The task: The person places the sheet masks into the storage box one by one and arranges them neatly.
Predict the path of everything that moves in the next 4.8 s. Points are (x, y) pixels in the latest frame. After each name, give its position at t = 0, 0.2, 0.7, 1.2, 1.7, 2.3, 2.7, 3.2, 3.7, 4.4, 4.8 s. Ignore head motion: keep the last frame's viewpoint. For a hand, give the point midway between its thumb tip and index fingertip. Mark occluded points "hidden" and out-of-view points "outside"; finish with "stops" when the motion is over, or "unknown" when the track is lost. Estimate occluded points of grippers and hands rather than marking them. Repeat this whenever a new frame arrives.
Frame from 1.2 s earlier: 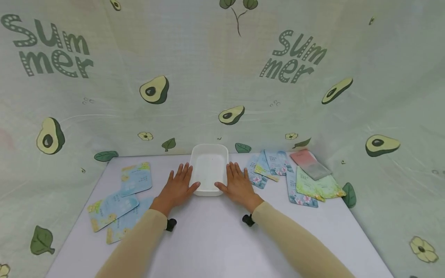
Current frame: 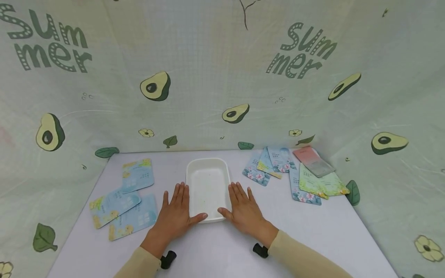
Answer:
blue sheet mask with pink flowers: (280, 160) (280, 160) (280, 159) (269, 167) (257, 182) (256, 183) (256, 183) (254, 183) (253, 179) (252, 166) (229, 168)
right hand: (225, 200) (228, 198) (279, 171) (255, 186) (263, 180) (265, 178) (264, 178) (260, 178) (259, 174) (261, 161) (237, 162)

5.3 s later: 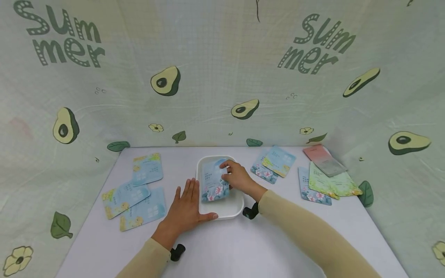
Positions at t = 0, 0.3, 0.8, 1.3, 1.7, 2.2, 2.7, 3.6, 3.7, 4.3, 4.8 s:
blue sheet mask with yellow flowers: (279, 161) (279, 161) (279, 161) (279, 161) (279, 160) (276, 161) (266, 175) (264, 177) (265, 177) (263, 176) (258, 176)
right hand: (221, 173) (220, 175) (223, 175) (251, 164) (275, 168) (267, 174) (264, 195) (270, 174) (270, 174) (271, 172) (267, 170)

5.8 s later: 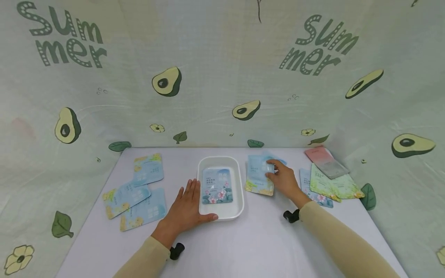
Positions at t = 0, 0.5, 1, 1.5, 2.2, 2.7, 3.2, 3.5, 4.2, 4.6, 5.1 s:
blue sheet mask with yellow flowers: (260, 175) (262, 170) (261, 161) (228, 172) (216, 181) (215, 183) stops
blue sheet mask with pink flowers: (273, 159) (273, 159) (273, 159) (273, 159) (273, 159) (273, 159) (273, 159) (268, 165) (267, 167) (265, 176) (265, 179)
right hand: (269, 169) (271, 163) (270, 155) (235, 164) (221, 173) (222, 175) (231, 167) (253, 169) (259, 181) (258, 195) (268, 173)

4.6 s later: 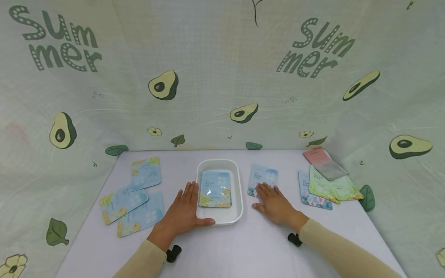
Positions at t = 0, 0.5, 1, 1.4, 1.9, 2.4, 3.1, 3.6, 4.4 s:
blue sheet mask with pink flowers: (263, 181) (263, 184) (263, 184) (263, 185) (262, 180) (259, 184) (259, 181) (260, 170) (224, 178)
right hand: (257, 198) (266, 176) (267, 179) (267, 180) (266, 175) (265, 176) (268, 174) (271, 164) (232, 171)

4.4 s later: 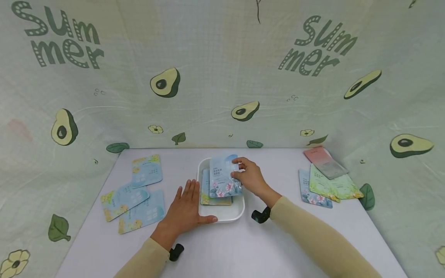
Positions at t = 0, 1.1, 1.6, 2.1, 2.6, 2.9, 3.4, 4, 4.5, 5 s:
blue sheet mask with pink flowers: (225, 176) (218, 184) stops
pink and silver sheet mask: (325, 163) (325, 163) (325, 163) (325, 163) (326, 162) (321, 163) (291, 163) (257, 177) stops
right hand: (233, 169) (226, 173) (253, 170) (307, 171) (327, 175) (313, 174) (279, 176) (250, 197) (259, 170) (259, 172)

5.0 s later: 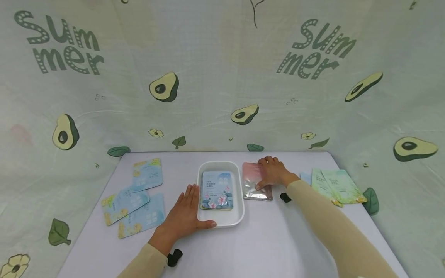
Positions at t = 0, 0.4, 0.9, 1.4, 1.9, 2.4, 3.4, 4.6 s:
pink and silver sheet mask: (257, 181) (257, 182) (257, 177) (256, 180) (256, 178) (260, 171) (220, 181) (215, 187)
right hand: (259, 176) (260, 179) (261, 171) (266, 173) (267, 170) (272, 162) (228, 170) (223, 177)

